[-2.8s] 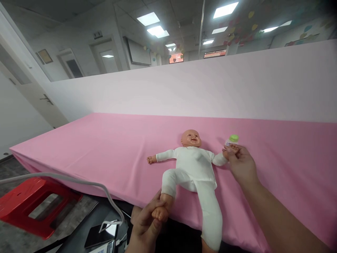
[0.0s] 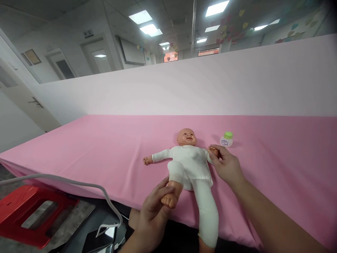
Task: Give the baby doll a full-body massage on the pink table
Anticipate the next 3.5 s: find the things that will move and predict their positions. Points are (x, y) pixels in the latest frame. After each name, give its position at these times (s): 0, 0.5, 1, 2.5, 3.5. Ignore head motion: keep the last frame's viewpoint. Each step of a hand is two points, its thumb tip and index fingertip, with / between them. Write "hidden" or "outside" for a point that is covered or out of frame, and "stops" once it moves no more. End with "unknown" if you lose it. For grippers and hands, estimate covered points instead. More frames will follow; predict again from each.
left hand: (169, 206)/(171, 189) (158, 239)/(161, 221) (161, 231)/(163, 211) (156, 230)/(160, 214) (163, 221)/(165, 203)

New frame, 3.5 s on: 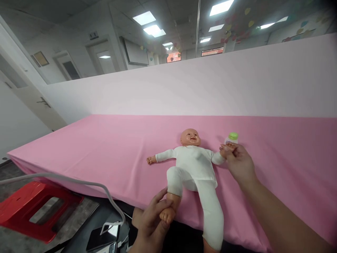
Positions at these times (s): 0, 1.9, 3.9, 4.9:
left hand: (167, 221)/(169, 203) (173, 228)/(176, 209) (160, 231)/(165, 213) (180, 196)/(183, 185)
right hand: (225, 148)/(225, 146) (230, 146)/(231, 144) (230, 147)/(234, 143) (205, 162)/(200, 156)

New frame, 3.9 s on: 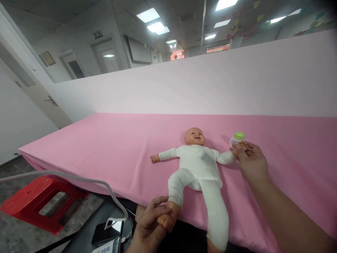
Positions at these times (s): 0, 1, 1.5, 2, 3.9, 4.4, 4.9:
left hand: (163, 228)/(168, 211) (184, 195)/(187, 184) (162, 226)/(165, 211) (162, 241)/(165, 221) (157, 155)/(154, 154) (164, 143)/(164, 140) (197, 159)/(200, 151)
right hand: (236, 146)/(240, 143) (209, 161)/(204, 155) (238, 145)/(238, 146) (239, 150)/(249, 151) unknown

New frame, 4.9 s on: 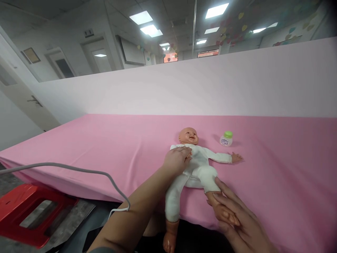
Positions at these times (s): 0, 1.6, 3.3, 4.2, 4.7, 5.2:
left hand: (191, 158)/(193, 151) (174, 147)/(173, 141) (159, 143)/(159, 142) (180, 153)/(181, 146) (155, 143)/(156, 146) (155, 143)/(156, 145)
right hand: (218, 220)/(212, 194) (219, 235)/(212, 211) (221, 242)/(215, 217) (214, 212)/(210, 190) unknown

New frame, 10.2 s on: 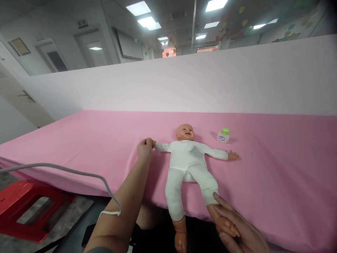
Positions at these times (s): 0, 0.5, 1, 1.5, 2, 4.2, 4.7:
left hand: (151, 140)/(153, 142) (151, 139)/(153, 140) (187, 150)/(188, 142) (188, 154)/(191, 147) (176, 146)/(177, 140) (165, 172)/(168, 166) (181, 168)/(184, 160)
right hand: (220, 231)/(216, 206) (217, 232)/(212, 210) (214, 209)/(210, 190) (207, 196)/(203, 179) (221, 226)/(217, 203) unknown

